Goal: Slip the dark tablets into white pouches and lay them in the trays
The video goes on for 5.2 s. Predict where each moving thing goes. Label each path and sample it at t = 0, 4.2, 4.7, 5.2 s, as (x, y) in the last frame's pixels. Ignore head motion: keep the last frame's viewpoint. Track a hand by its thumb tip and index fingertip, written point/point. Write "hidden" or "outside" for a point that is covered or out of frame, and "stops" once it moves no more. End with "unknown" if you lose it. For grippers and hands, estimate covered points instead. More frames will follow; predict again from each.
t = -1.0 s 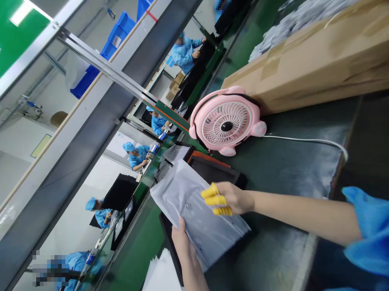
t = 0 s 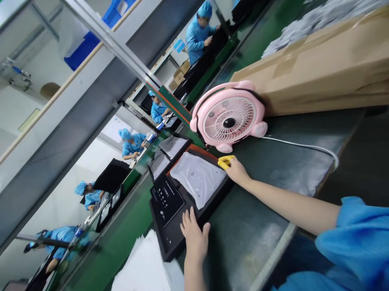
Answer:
dark tablet: (167, 199) (140, 203) (193, 218) (183, 249)
white translucent pouch: hidden (176, 269) outside (166, 290)
left hand: (200, 221)/(191, 206) (179, 254)/(182, 263) (191, 251)/(197, 256) (148, 257)/(155, 263)
right hand: (220, 163)/(220, 162) (143, 181)/(154, 173) (200, 207)/(206, 200) (200, 239)/(204, 235)

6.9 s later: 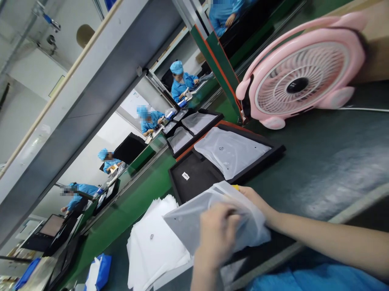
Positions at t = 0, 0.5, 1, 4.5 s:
tablet wrapped in white pouch: (231, 151) (231, 151) (231, 151) (210, 104)
dark tablet: (210, 220) (208, 210) (207, 206) hidden
white translucent pouch: (214, 220) (209, 207) (209, 201) (183, 129)
black foam tray: (218, 166) (218, 166) (218, 166) (199, 118)
left hand: (231, 214)/(237, 215) (192, 205)/(189, 207) (190, 205)/(188, 206) (202, 117)/(202, 119)
right hand: (225, 201)/(231, 203) (217, 173)/(207, 167) (210, 148)/(200, 138) unknown

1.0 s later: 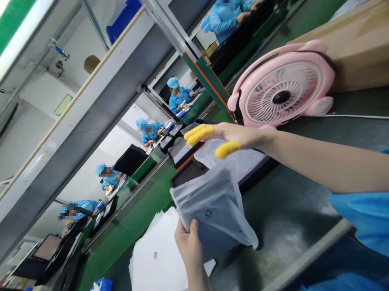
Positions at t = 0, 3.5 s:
tablet wrapped in white pouch: (237, 160) (205, 117)
white translucent pouch: (211, 212) (183, 139)
black foam tray: (216, 170) (198, 126)
left hand: (192, 216)/(191, 217) (199, 127)/(200, 129)

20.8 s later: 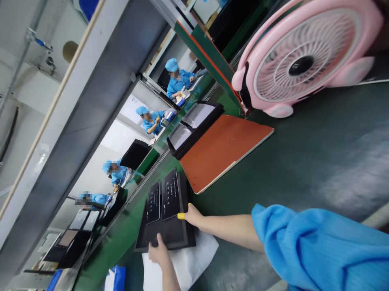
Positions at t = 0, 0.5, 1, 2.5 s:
black foam tray: (164, 212) (169, 206) (212, 184) (228, 163)
dark tablet: (171, 194) (172, 186) (215, 158) (225, 140)
dark tablet: (153, 203) (155, 197) (180, 179) (191, 165)
right hand: (179, 217)/(181, 210) (187, 203)/(189, 194) (243, 162)/(242, 158) (222, 215)/(226, 216)

